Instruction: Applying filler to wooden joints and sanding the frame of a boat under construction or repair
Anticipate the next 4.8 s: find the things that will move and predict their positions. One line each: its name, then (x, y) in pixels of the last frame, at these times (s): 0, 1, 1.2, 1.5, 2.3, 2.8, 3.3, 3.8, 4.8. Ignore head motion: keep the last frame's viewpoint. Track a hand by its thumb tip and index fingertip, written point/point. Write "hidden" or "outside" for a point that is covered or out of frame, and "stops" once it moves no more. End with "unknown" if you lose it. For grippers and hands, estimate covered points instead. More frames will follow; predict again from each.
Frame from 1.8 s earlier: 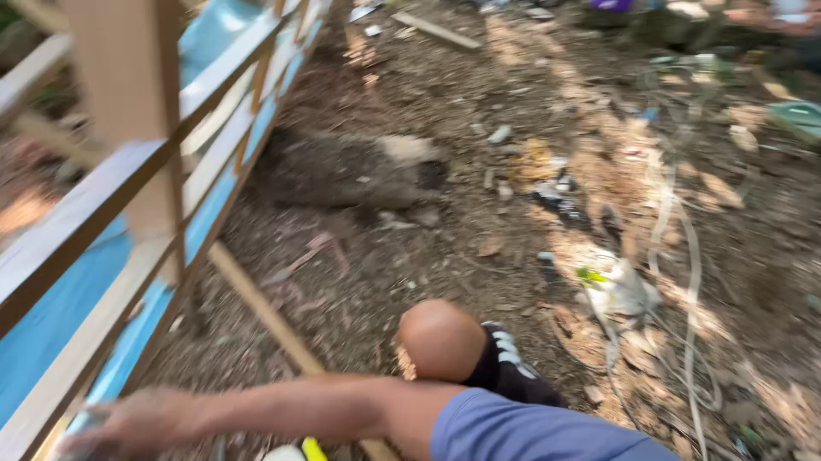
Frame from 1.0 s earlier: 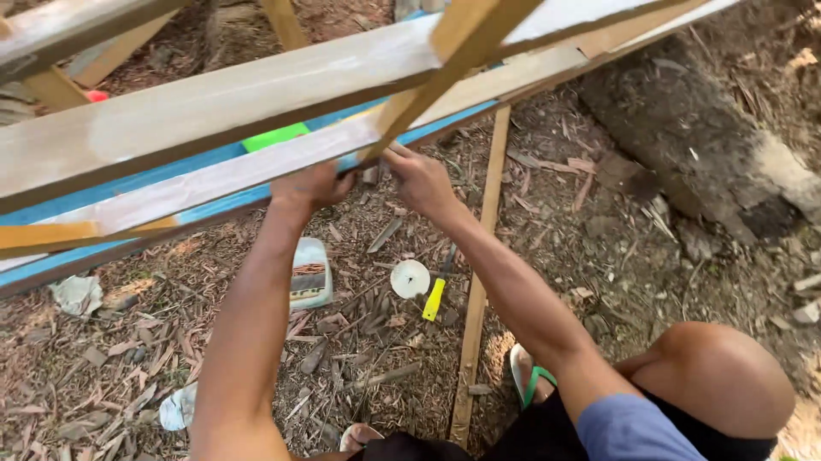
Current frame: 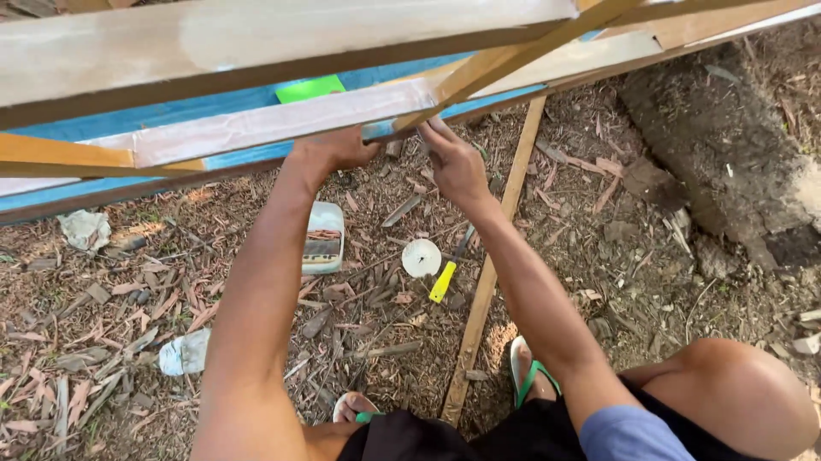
small folded piece of gray sandpaper: (430, 120) (431, 122) (431, 130) (430, 143) (427, 179) (379, 132) (373, 136) (377, 141) (382, 142)
left hand: (382, 141)/(367, 129) (359, 137)/(347, 129) (360, 134)/(346, 131) (355, 144)/(338, 144) (346, 164)/(328, 173) (313, 123)/(302, 150) (318, 130)/(309, 156) (332, 164)/(325, 151) (334, 166)/(337, 141)
right hand: (428, 150)/(413, 124) (425, 144)/(410, 119) (420, 139)/(405, 117) (421, 138)/(408, 125) (427, 191)/(420, 174) (382, 145)/(367, 118) (384, 157)/(366, 131) (386, 145)/(374, 122) (384, 158)/(378, 138)

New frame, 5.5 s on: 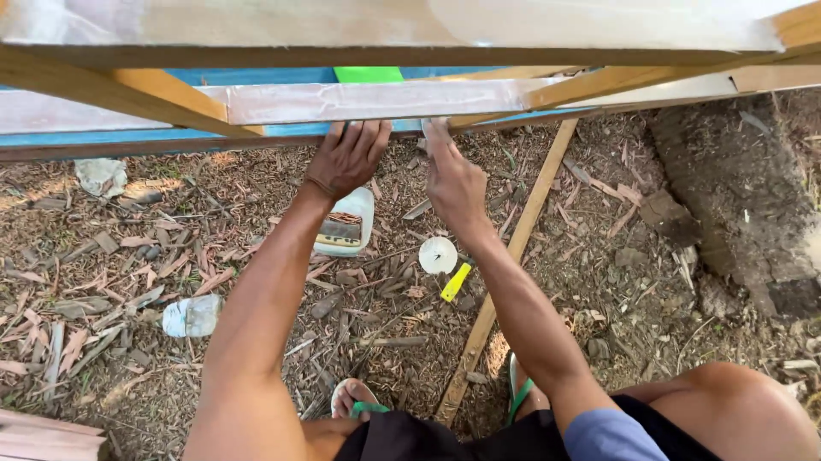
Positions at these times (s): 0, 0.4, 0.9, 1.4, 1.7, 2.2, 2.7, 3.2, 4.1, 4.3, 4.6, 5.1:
small folded piece of gray sandpaper: (428, 128) (414, 125) (405, 127) (424, 124) (423, 129) (417, 125) (408, 127) (418, 125) (432, 126) (438, 117) (470, 188) (498, 182)
left hand: (376, 145)/(387, 120) (375, 123)/(369, 116) (382, 124)/(370, 117) (380, 127)/(369, 120) (380, 129)/(370, 122) (381, 127)/(369, 123) (380, 125)/(368, 123) (380, 123)/(370, 119) (378, 125)/(375, 121) (379, 123)/(377, 115) (409, 134)/(409, 106) (428, 141)/(417, 140)
right hand: (436, 150)/(424, 119) (418, 144)/(405, 125) (406, 155)/(395, 122) (423, 142)/(408, 120) (423, 142)/(409, 121) (411, 138)/(405, 128) (414, 142)/(405, 119) (419, 146)/(410, 127) (440, 161)/(429, 117) (444, 145)/(435, 107) (483, 199)/(476, 192) (505, 192)/(491, 185)

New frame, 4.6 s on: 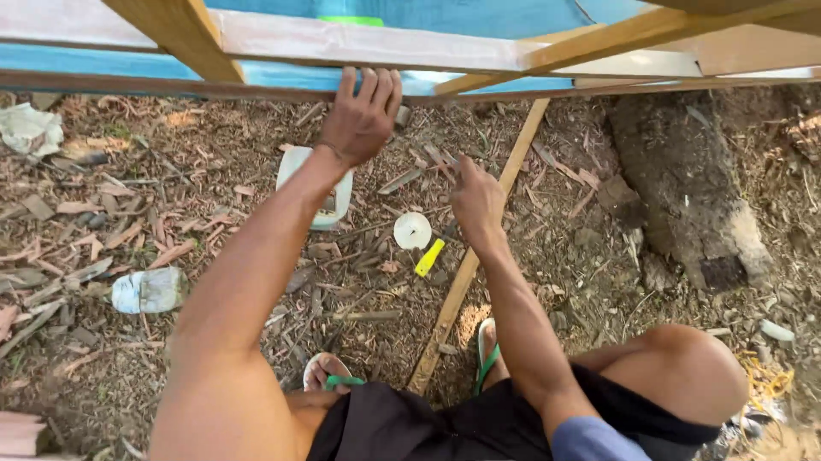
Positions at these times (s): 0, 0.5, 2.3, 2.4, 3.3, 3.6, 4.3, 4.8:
small folded piece of gray sandpaper: (450, 161) (480, 154) (556, 198) (595, 187) (813, 95) (764, 71) (748, 71) (746, 76)
left hand: (396, 101)/(397, 72) (414, 109)/(404, 107) unknown
right hand: (463, 172)/(456, 166) (486, 165)/(473, 158) (558, 176)/(560, 175) (594, 166)/(596, 167) (808, 95)/(808, 96) (759, 95)/(761, 64) (754, 91)/(753, 61) (787, 80)/(782, 48)

